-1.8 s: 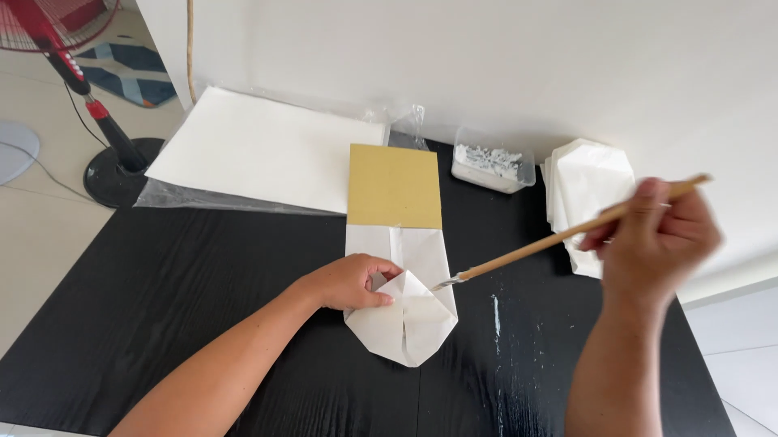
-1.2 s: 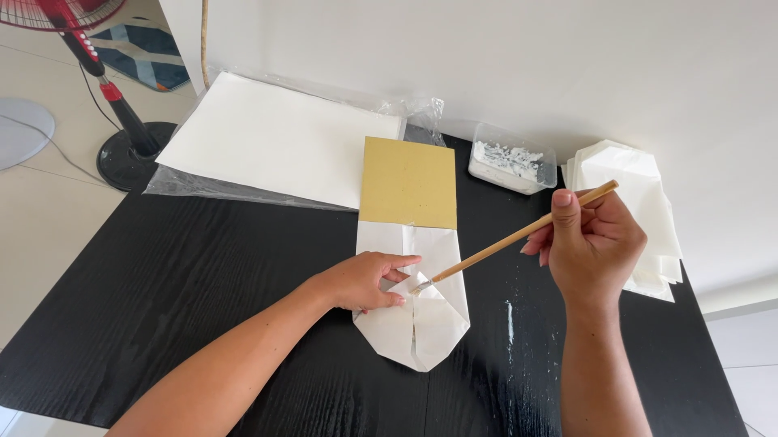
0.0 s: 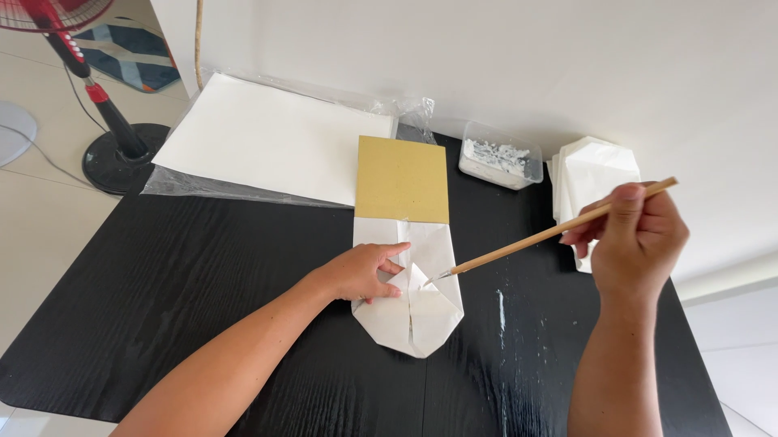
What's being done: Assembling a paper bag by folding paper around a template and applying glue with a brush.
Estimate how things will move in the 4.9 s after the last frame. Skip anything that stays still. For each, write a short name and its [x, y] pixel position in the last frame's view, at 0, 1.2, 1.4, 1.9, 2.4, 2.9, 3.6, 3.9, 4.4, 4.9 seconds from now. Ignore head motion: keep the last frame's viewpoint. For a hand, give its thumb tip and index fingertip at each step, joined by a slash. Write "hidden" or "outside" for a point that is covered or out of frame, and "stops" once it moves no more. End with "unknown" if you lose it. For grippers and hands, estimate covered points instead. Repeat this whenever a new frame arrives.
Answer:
wooden-handled glue brush: [550, 233] [475, 376] [469, 377] [467, 377] [492, 351] [525, 344] [557, 341] [524, 330] [487, 316] [531, 329]
left hand: [397, 296]/[408, 242] [392, 311]/[412, 247] [391, 312]/[412, 246] [388, 315]/[413, 246] [387, 316]/[411, 247] [389, 316]/[412, 246] [393, 309]/[411, 247] stops
right hand: [630, 182]/[602, 210] [507, 410]/[513, 410] [497, 411]/[505, 409] [503, 411]/[507, 411] [560, 383]/[553, 383] [600, 371]/[593, 372] [623, 363]/[622, 364] [573, 346]/[580, 342] [524, 336]/[535, 327] [576, 348]/[582, 347]

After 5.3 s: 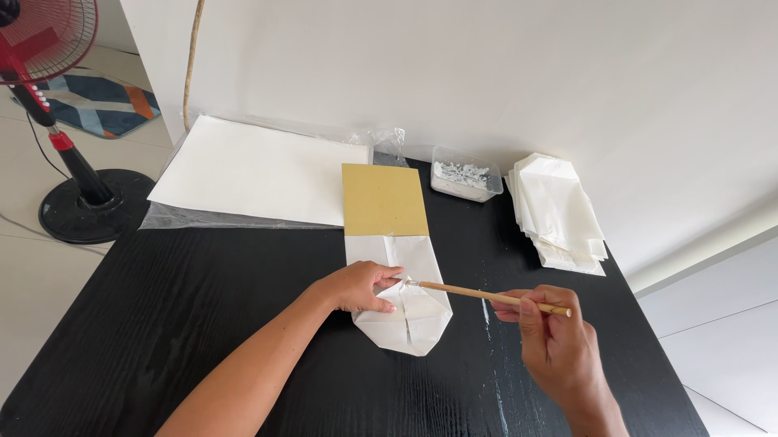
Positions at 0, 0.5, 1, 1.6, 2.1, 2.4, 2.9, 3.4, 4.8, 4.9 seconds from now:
wooden-handled glue brush: [486, 296] [522, 297] [499, 290] [497, 304] [515, 303] [496, 306] [518, 311] [489, 312] stops
right hand: [525, 305]/[528, 302] [572, 305]/[575, 306] [548, 289]/[545, 292] [550, 301]/[551, 307] [579, 307]/[579, 311] [556, 310]/[557, 312] [591, 322]/[590, 322] [551, 322]/[552, 320] [553, 323]/[556, 322] [554, 321]/[559, 320]

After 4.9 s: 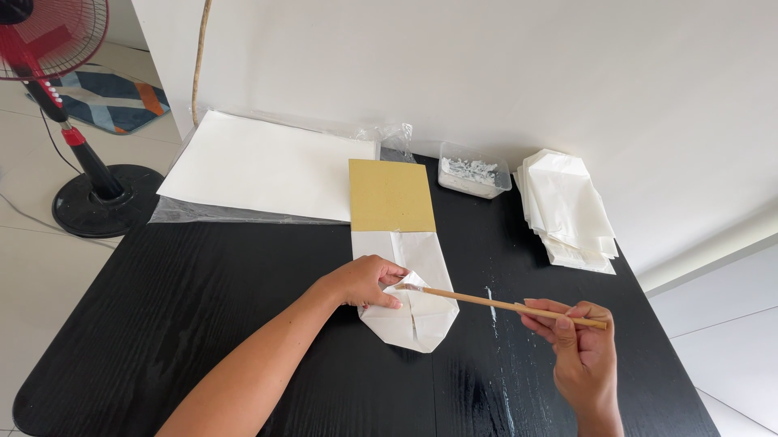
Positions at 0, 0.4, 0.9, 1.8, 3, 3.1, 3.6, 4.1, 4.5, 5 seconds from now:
wooden-handled glue brush: [501, 305] [510, 301] [517, 300] [514, 301] [498, 308] [502, 307] [531, 307] [511, 304] stops
right hand: [562, 319]/[567, 317] [570, 314]/[577, 313] [575, 314]/[581, 315] [576, 314]/[582, 314] [561, 322]/[565, 320] [567, 322]/[571, 319] [596, 322]/[601, 319] [573, 317]/[577, 315] [576, 326]/[582, 323] [583, 323]/[587, 319]

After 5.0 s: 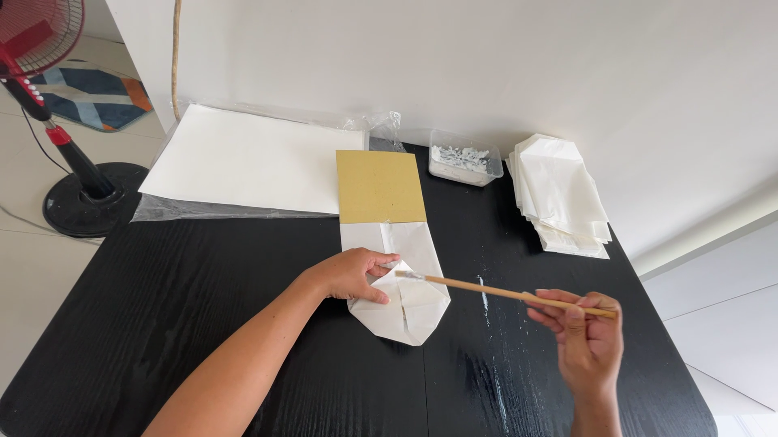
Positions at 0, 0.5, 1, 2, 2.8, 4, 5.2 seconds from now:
wooden-handled glue brush: [504, 293] [509, 288] [505, 289] [505, 292] [530, 172] [510, 177] [510, 177]
left hand: [386, 304]/[397, 256] [386, 304]/[395, 253] [387, 304]/[392, 246] [386, 304]/[395, 256] [384, 302]/[395, 257] [385, 297]/[396, 251] [386, 286]/[392, 284]
right hand: [573, 308]/[577, 304] [576, 305]/[578, 301] [576, 302]/[578, 297] [569, 304]/[572, 302] [565, 179]/[567, 178] [424, 289]/[421, 275] [419, 275]/[421, 277]

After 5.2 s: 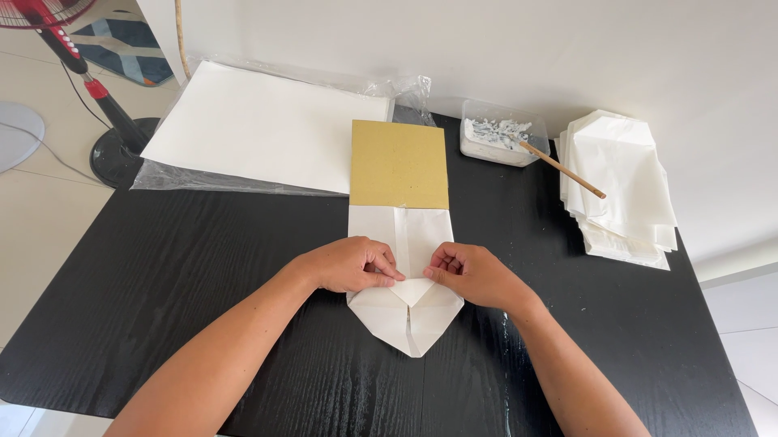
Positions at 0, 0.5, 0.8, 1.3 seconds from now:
partly folded white paper bag: [404, 278] [404, 277] [405, 280] [395, 300]
left hand: [392, 283]/[399, 281] [395, 286]/[402, 273] [393, 304]/[400, 285] [394, 389]/[396, 312]
right hand: [430, 275]/[433, 276] [427, 288]/[432, 276] [416, 294]/[432, 276] [400, 329]/[409, 296]

